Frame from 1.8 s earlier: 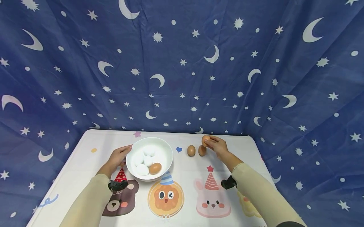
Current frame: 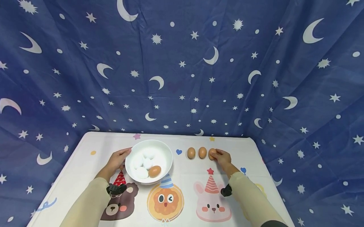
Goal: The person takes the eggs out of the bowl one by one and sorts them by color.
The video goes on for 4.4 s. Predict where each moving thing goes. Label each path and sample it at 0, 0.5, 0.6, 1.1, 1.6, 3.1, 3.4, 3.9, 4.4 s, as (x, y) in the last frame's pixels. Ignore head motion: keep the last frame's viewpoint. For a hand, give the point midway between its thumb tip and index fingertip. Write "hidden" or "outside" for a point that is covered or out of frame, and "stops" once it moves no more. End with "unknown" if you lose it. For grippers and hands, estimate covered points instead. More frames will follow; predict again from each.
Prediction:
right hand: (213, 151) (213, 151) (213, 151) (216, 147) (192, 142) (151, 169) (150, 172) stops

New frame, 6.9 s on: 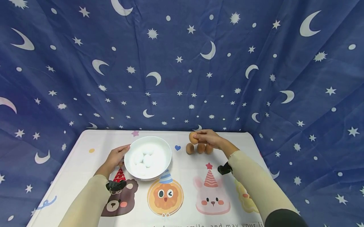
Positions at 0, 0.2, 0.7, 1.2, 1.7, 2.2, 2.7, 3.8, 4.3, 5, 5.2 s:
brown egg: (194, 137) (203, 136) (219, 139) (220, 145) (219, 148) stops
right hand: (193, 135) (202, 133) (217, 136) (219, 142) (218, 145) (217, 147) (218, 147) (219, 146) (221, 137) (167, 137) (158, 141)

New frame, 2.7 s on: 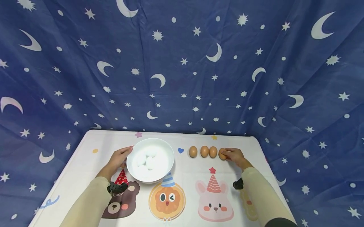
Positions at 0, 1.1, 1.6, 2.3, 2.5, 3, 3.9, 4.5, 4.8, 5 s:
right hand: (222, 151) (224, 150) (226, 140) (171, 140) (161, 144) (154, 146) (149, 150) stops

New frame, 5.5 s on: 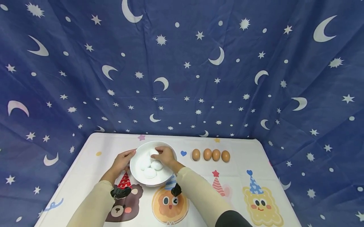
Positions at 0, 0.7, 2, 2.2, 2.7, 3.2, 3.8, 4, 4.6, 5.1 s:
white egg: (155, 154) (162, 153) (198, 165) (198, 167) (197, 170) (196, 170) (195, 169) stops
right hand: (152, 152) (161, 151) (197, 163) (198, 166) (196, 168) (196, 168) (196, 168) (197, 167) (197, 154) (172, 149)

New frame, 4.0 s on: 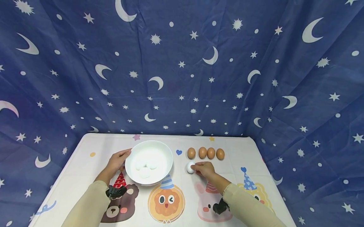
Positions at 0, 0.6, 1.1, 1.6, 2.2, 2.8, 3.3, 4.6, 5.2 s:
right hand: (192, 166) (192, 152) (167, 148) (155, 152) (151, 158) (150, 162) (149, 163) stops

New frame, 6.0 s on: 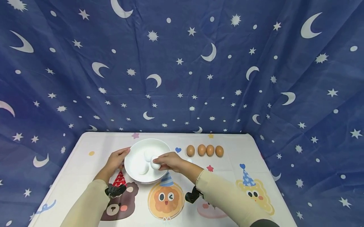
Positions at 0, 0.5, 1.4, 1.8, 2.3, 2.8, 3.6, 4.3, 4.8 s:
white egg: (156, 163) (167, 163) (191, 162) (200, 164) stops
right hand: (153, 162) (165, 162) (190, 160) (199, 162) (200, 164) (200, 162) (199, 162) (201, 160) (194, 145)

